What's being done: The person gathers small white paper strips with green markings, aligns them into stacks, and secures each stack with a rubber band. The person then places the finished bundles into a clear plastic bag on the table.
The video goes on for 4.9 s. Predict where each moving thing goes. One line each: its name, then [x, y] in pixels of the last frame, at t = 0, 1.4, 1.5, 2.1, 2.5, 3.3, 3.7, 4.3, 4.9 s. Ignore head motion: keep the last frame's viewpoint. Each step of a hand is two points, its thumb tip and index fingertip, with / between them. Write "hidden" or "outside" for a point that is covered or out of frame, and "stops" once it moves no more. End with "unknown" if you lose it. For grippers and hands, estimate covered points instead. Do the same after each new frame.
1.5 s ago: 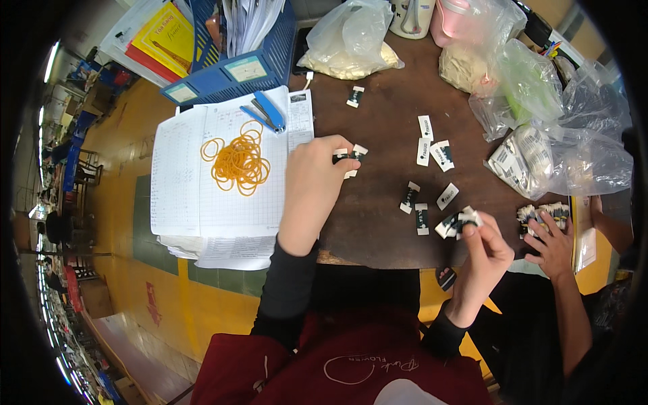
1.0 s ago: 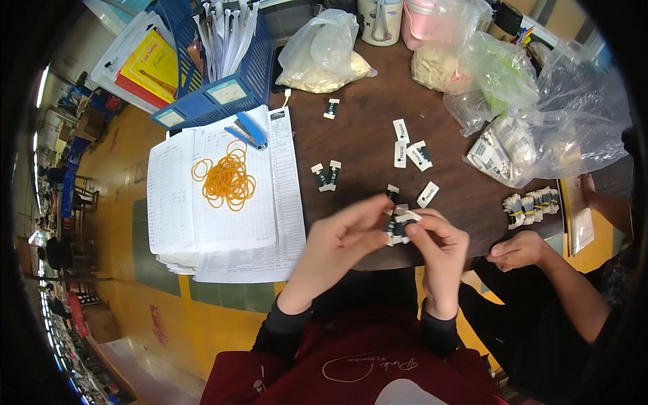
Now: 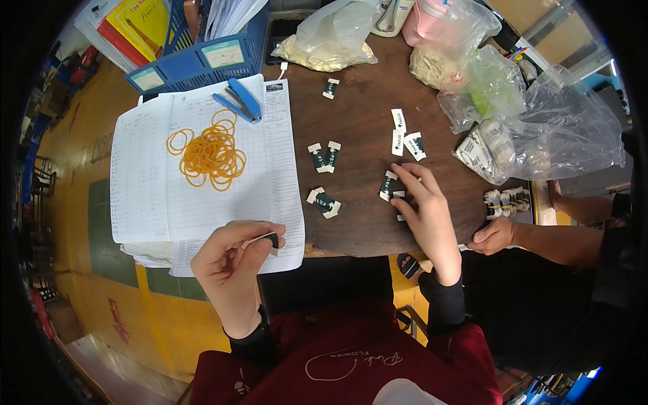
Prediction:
stack of green and white paper labels: [265, 242] [256, 223] [257, 223] [239, 223] [202, 236] [380, 205] [422, 181] stops
green and white paper label: [388, 186] [365, 203] stops
green and white paper label: [400, 207] [379, 220] stops
overlapping white and green labels: [415, 146] [431, 147] [435, 147] [394, 96] [339, 121] stops
left hand: [260, 242]/[254, 227] [253, 221]/[249, 212] [253, 221]/[250, 211] [236, 222]/[233, 210] [199, 234]/[195, 225] [365, 218]/[361, 196] [421, 184]/[414, 169] [363, 350]/[390, 337] outside/[459, 401]
right hand: [399, 199]/[398, 172] [429, 159]/[433, 148] [435, 157]/[439, 147] [406, 109]/[406, 103] [347, 132]/[343, 119] [436, 133]/[436, 113] [466, 190]/[468, 178] [414, 152]/[401, 130] [328, 295]/[322, 285]

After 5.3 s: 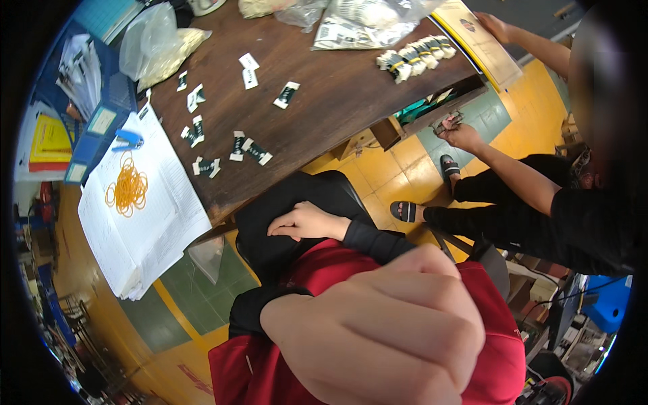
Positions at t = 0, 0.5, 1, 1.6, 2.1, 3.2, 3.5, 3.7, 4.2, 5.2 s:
left hand: outside [439, 353]/[485, 299] [209, 250]/[237, 231] [211, 176]/[210, 165] [217, 183]/[217, 168] [235, 194]/[235, 184] [235, 194]/[237, 187] [234, 196]/[236, 187] [232, 198]/[235, 191] [224, 203]/[226, 190]
right hand: [275, 232]/[273, 236] [277, 232]/[272, 234] [272, 227]/[266, 230] [225, 191]/[239, 188] [227, 182]/[224, 166] [227, 191]/[240, 182] [229, 191]/[239, 184] [229, 190]/[237, 182] [228, 197]/[238, 185] [225, 202]/[231, 184]

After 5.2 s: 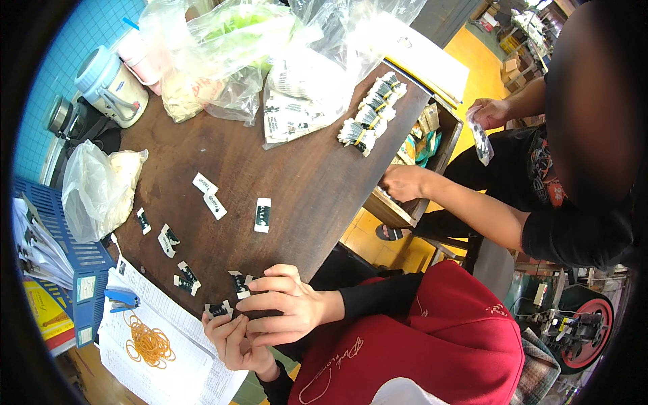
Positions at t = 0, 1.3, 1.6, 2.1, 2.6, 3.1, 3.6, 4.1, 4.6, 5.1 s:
stack of green and white paper labels: [263, 215] [263, 215] [263, 215] [257, 272] [256, 266] stops
rubber-banded label bundles: [373, 113] [373, 113] [373, 113] [373, 113] [373, 113] [371, 112] [380, 91] stops
left hand: [249, 332]/[244, 318] [320, 374]/[318, 381] [222, 349]/[205, 344] [243, 365]/[220, 353] [263, 379]/[252, 374] [255, 353]/[251, 351] [236, 361]/[232, 358] [229, 365]/[227, 359] [212, 351]/[204, 346] [200, 355]/[186, 346]
right hand: [255, 338]/[252, 322] [267, 200]/[249, 171] [261, 208]/[233, 183] [270, 261]/[242, 249] [156, 213]/[155, 212] [347, 172]/[338, 152] [385, 138]/[360, 120] [367, 179]/[335, 173] [342, 184]/[322, 171] [405, 165]/[389, 143]

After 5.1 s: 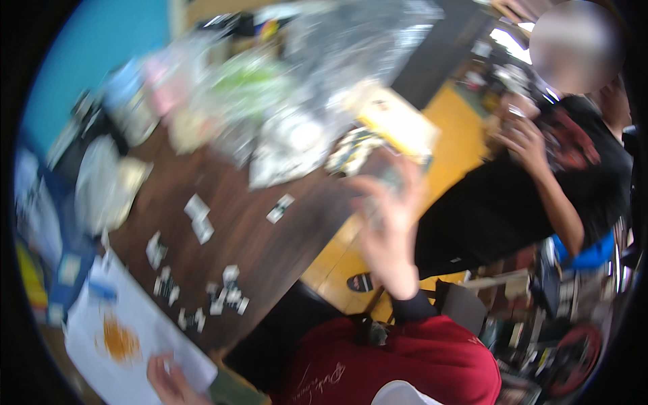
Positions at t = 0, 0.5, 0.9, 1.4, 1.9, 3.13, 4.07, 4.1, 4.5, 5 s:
stack of green and white paper labels: [230, 281] [230, 281] [245, 297] [235, 302] [236, 327] [190, 356] [224, 341] [226, 338] [201, 350] [177, 351]
green and white paper label: [213, 298] [213, 298] [213, 298] [213, 298] [213, 298] [213, 298] [229, 331] [230, 328] hidden hidden
green and white paper label: [230, 299] [230, 299] [230, 299] [230, 299] [230, 299] [242, 282] hidden hidden hidden hidden
left hand: [167, 360]/[155, 349] [205, 340]/[190, 327] [236, 321]/[221, 304] [242, 314]/[239, 305] [236, 331]/[233, 316] [182, 361]/[186, 338] [216, 340]/[221, 317] [219, 339]/[226, 317] [203, 354]/[205, 331] [180, 356]/[172, 331]
right hand: [363, 210]/[349, 191] [252, 281]/[241, 255] [257, 294]/[246, 285] [247, 302]/[226, 287] [236, 316]/[222, 311] [244, 287]/[238, 278] [238, 332]/[228, 322] [237, 331]/[226, 321] [207, 313]/[189, 294] [198, 327]/[188, 320]

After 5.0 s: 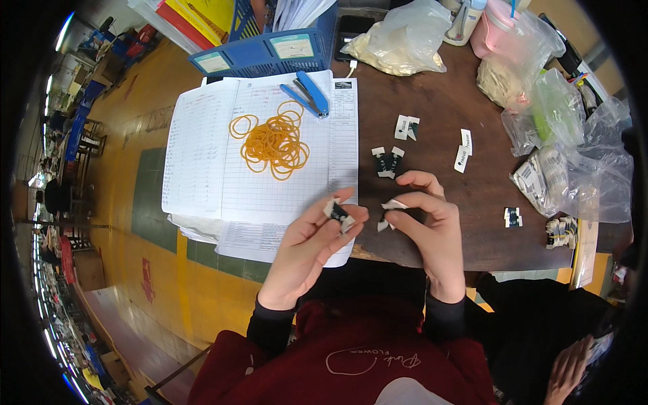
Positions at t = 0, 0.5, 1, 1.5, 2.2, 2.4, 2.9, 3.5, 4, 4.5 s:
stack of green and white paper labels: [339, 215] [368, 220] [318, 198] [338, 188] [334, 196] [366, 200] [377, 201] [382, 196] [417, 216] [430, 226]
small bunch of green and white labels: [390, 215] [369, 215] hidden hidden hidden hidden hidden hidden hidden hidden
overlapping white and green labels: [407, 128] [407, 128] [407, 128] [407, 128] [390, 142] [381, 193] hidden hidden hidden hidden
pair of green and white labels: [388, 162] [388, 162] [376, 177] [361, 197] hidden hidden hidden hidden hidden hidden
pair of white printed labels: [464, 150] [464, 150] [464, 150] [464, 150] [464, 150] [464, 150] [464, 150] [417, 184] [422, 219] hidden
left hand: [334, 220]/[348, 194] [361, 225]/[381, 215] [306, 191]/[332, 182] [325, 173]/[353, 173] [325, 181]/[348, 180] [347, 183]/[373, 182] [378, 189]/[398, 186] [382, 184]/[401, 180] [417, 204]/[430, 206] [428, 219]/[439, 218]
right hand: [384, 220]/[387, 206] [368, 226]/[371, 196] [373, 168]/[384, 159] [365, 185]/[367, 178] [385, 150]/[391, 147] [376, 198]/[374, 187] [436, 196]/[445, 161] [417, 208]/[418, 199] [440, 238]/[444, 233] [433, 236]/[450, 223]

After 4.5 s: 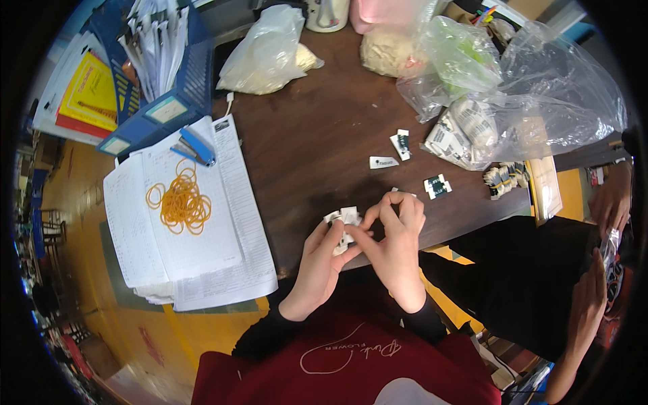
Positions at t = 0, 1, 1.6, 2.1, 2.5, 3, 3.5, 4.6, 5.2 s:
stack of green and white paper labels: [344, 228] [318, 220] [319, 212] [329, 214] [333, 214] [345, 222] [328, 220] [304, 214] [317, 215]
green and white paper label: [436, 186] [436, 186] [436, 186] [421, 195] [412, 198] [351, 220] hidden hidden hidden
green and white paper label: [395, 188] [379, 171] hidden hidden hidden hidden hidden hidden hidden
left hand: [339, 223]/[352, 217] [322, 216]/[330, 203] [324, 206]/[331, 194] [333, 208]/[345, 198] [338, 207]/[350, 197] [348, 216]/[361, 208] [338, 218]/[345, 199] [305, 203]/[314, 187] [323, 205]/[330, 189]
right hand: [352, 235]/[364, 218] [392, 182]/[394, 179] [439, 188]/[445, 178] [430, 197]/[436, 189] [420, 207]/[422, 203] [358, 230]/[342, 203] [397, 160]/[401, 159] [363, 172]/[361, 146] [380, 173]/[375, 162]

